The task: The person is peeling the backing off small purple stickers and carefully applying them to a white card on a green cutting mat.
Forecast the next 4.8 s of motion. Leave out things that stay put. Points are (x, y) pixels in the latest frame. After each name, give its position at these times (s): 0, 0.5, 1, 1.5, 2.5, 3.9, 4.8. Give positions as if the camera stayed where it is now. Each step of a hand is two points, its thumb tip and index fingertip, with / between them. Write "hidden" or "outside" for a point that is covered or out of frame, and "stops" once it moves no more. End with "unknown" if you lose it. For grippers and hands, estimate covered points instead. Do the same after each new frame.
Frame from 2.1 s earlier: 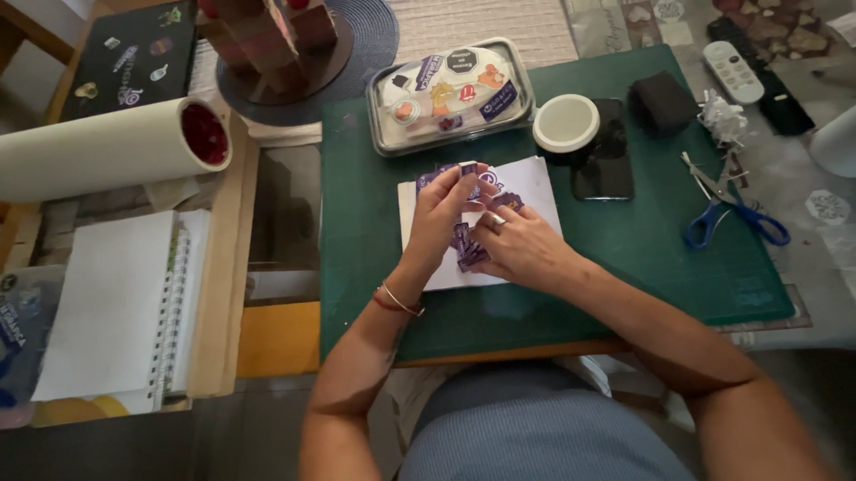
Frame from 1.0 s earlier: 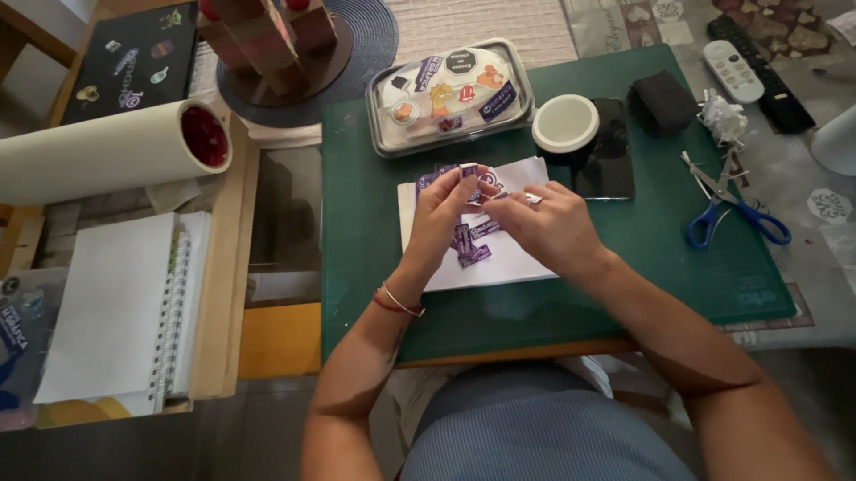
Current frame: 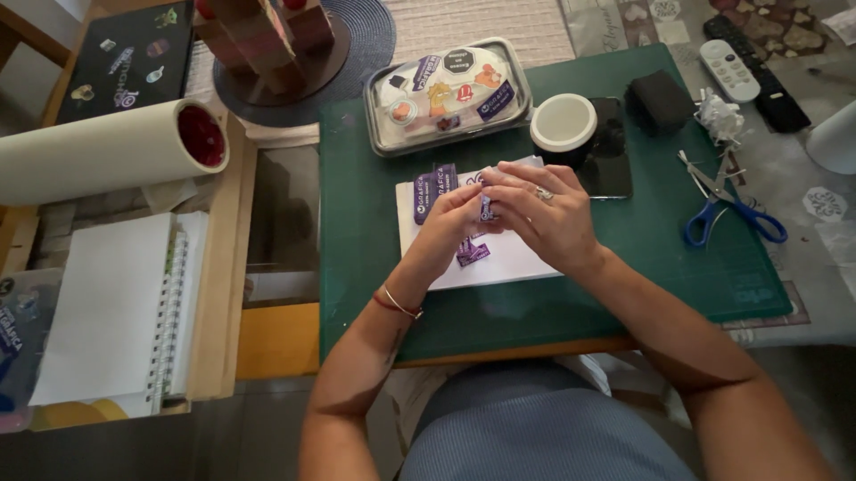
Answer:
right hand: (491, 207)/(485, 191) (502, 203)/(492, 194) (501, 201)/(493, 193) (505, 197)/(499, 189) (508, 193)/(499, 184) (504, 192)/(502, 172) (482, 217)/(491, 165)

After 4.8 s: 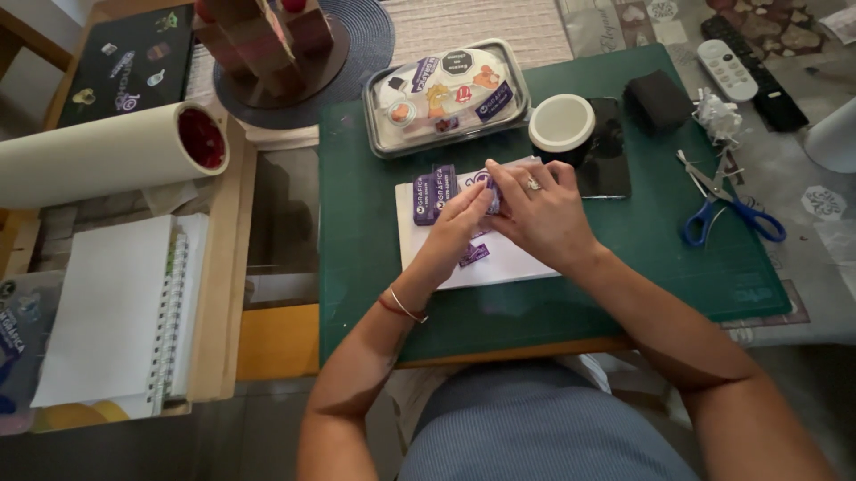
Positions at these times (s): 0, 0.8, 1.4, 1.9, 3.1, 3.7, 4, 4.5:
stack of small purple stickers: (491, 198) (489, 203) (483, 197) (483, 197) (452, 185) stops
left hand: (483, 189)/(501, 182) (483, 185)/(503, 188) (490, 184)/(510, 187) (493, 181)/(510, 194) (447, 165)/(465, 169) stops
right hand: (480, 217)/(488, 165) (479, 230)/(481, 176) (475, 230)/(481, 178) (476, 231)/(481, 179) (466, 259)/(464, 246) stops

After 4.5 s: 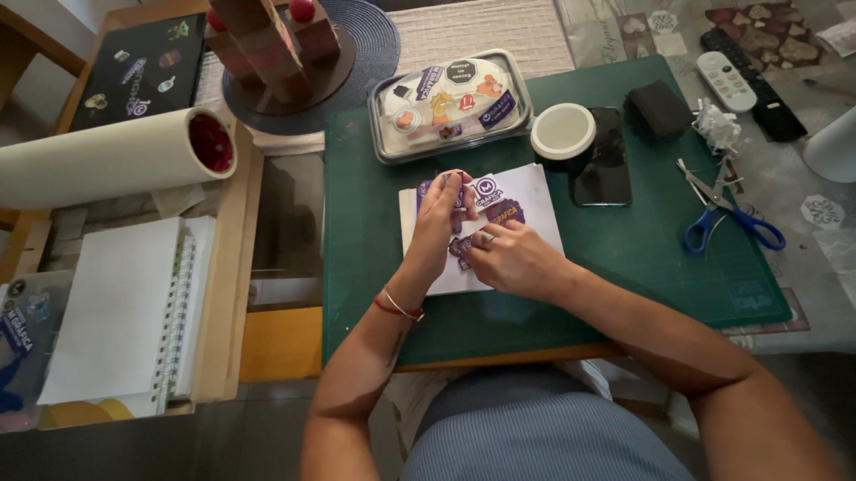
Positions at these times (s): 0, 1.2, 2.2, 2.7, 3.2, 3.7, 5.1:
stack of small purple stickers: (457, 194) (459, 195) (469, 195) (494, 222) (495, 223) (496, 224) (487, 208)
small purple sticker: hidden (471, 227) (498, 172) (497, 223) (497, 223) (498, 224) hidden
left hand: (455, 174)/(472, 181) (457, 176)/(473, 181) (466, 185)/(489, 187) (496, 204)/(515, 211) (495, 199)/(517, 208) (498, 204)/(519, 212) (499, 205)/(509, 202)
right hand: (469, 262)/(466, 254) (480, 231)/(481, 231) (515, 196)/(509, 186) (506, 206)/(496, 201) (507, 207)/(501, 200) (507, 205)/(500, 198) (479, 234)/(478, 188)

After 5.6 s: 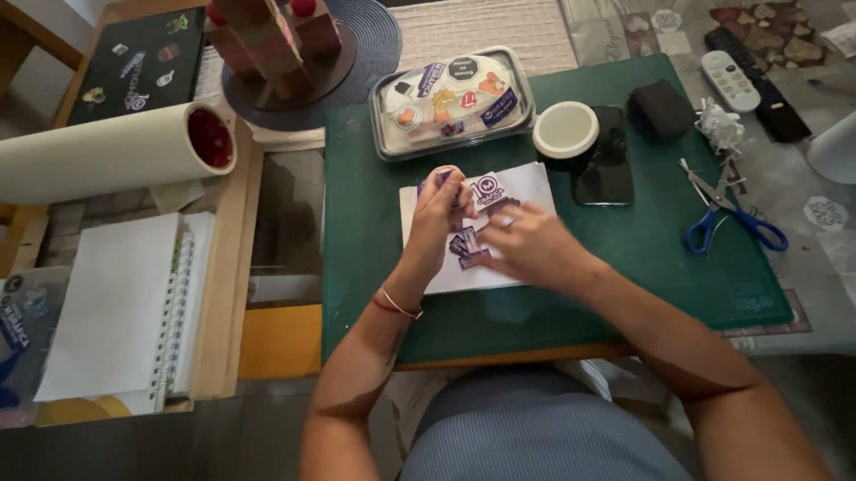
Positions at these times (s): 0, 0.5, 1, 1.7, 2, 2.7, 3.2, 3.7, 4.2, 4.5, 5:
stack of small purple stickers: (447, 183) (452, 184) (452, 184) (451, 184) (451, 184) (451, 184) (456, 189) (478, 218) (484, 223) (486, 220) (480, 211)
small purple sticker: hidden hidden hidden (466, 232) (467, 233) (479, 224) (501, 188) (486, 218) (487, 224) hidden hidden
left hand: (457, 173)/(462, 177) (462, 177)/(470, 181) (462, 178)/(470, 181) (462, 177)/(470, 180) (462, 178)/(470, 181) (462, 178)/(470, 181) (467, 182)/(475, 186) (479, 183)/(496, 210) (486, 189)/(512, 209) (488, 188)/(511, 217) (473, 178)/(500, 204)
right hand: (472, 261)/(482, 243) (467, 265)/(467, 253) (474, 258)/(473, 248) (477, 255)/(475, 248) (477, 255)/(473, 245) (487, 235)/(491, 226) (518, 188)/(519, 173) (496, 211)/(491, 204) (492, 210)/(493, 198) (493, 210)/(504, 186) (476, 232)/(481, 183)

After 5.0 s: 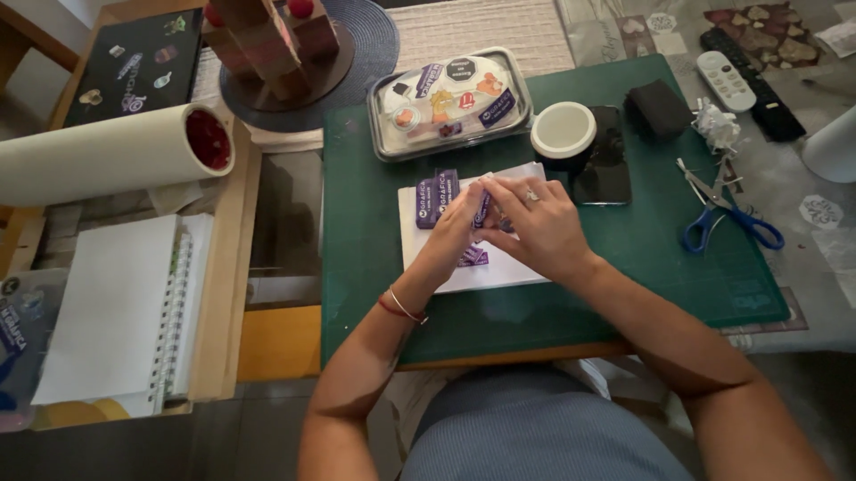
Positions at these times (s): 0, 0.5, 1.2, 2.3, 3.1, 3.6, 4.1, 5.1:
stack of small purple stickers: (481, 210) (486, 209) (452, 192) (456, 192) (456, 193) (473, 204) (483, 219) (467, 199)
small purple sticker: hidden hidden hidden (461, 243) (483, 216) (497, 197) (486, 222) hidden
left hand: (475, 177)/(501, 203) (482, 174)/(507, 209) (439, 167)/(461, 180) (444, 170)/(468, 182) (444, 170)/(467, 184) (466, 180)/(486, 197) (482, 185)/(504, 208) (455, 171)/(482, 199)
right hand: (477, 231)/(483, 182) (479, 231)/(484, 187) (466, 283)/(470, 247) (472, 249)/(475, 243) (483, 222)/(479, 210) (513, 194)/(507, 171) (492, 211)/(494, 202) (504, 204)/(499, 207)

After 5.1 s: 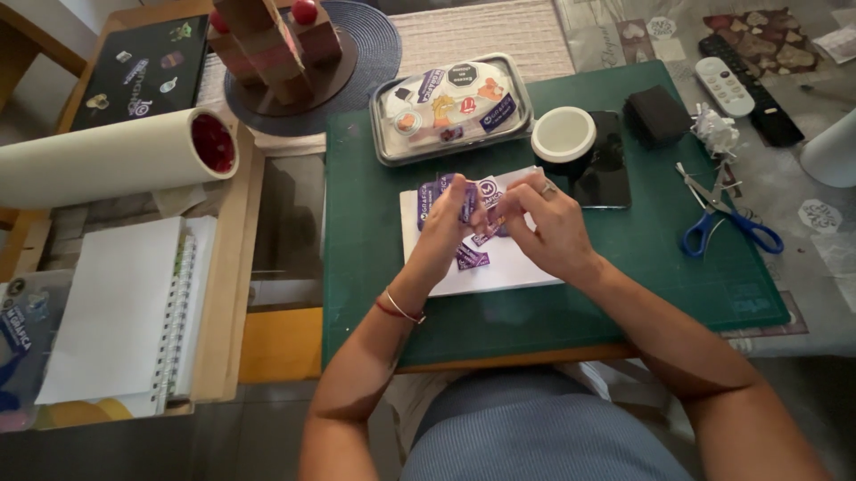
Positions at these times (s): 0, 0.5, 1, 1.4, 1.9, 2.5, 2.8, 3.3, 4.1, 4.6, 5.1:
stack of small purple stickers: (468, 203) (457, 196) (451, 192) (454, 192) (455, 194) (456, 194) (455, 194) (456, 194) (472, 206) (484, 223) (483, 215)
small purple sticker: (464, 254) (464, 254) (464, 254) (459, 250) (469, 242) (478, 235) (471, 231) (483, 219) (496, 206) (487, 225) hidden
left hand: (456, 175)/(483, 203) (441, 169)/(471, 191) (433, 167)/(464, 187) (436, 169)/(467, 189) (440, 169)/(471, 190) (440, 171)/(471, 192) (438, 170)/(469, 191) (440, 170)/(468, 193) (461, 181)/(485, 208) (485, 190)/(506, 216) (476, 181)/(501, 209)
right hand: (504, 207)/(500, 211) (494, 216)/(495, 212) (464, 278)/(466, 258) (464, 264)/(470, 250) (477, 253)/(477, 246) (480, 244)/(481, 242) (480, 234)/(473, 234) (494, 224)/(481, 201) (510, 197)/(501, 188) (498, 211)/(494, 199) (476, 243)/(483, 187)

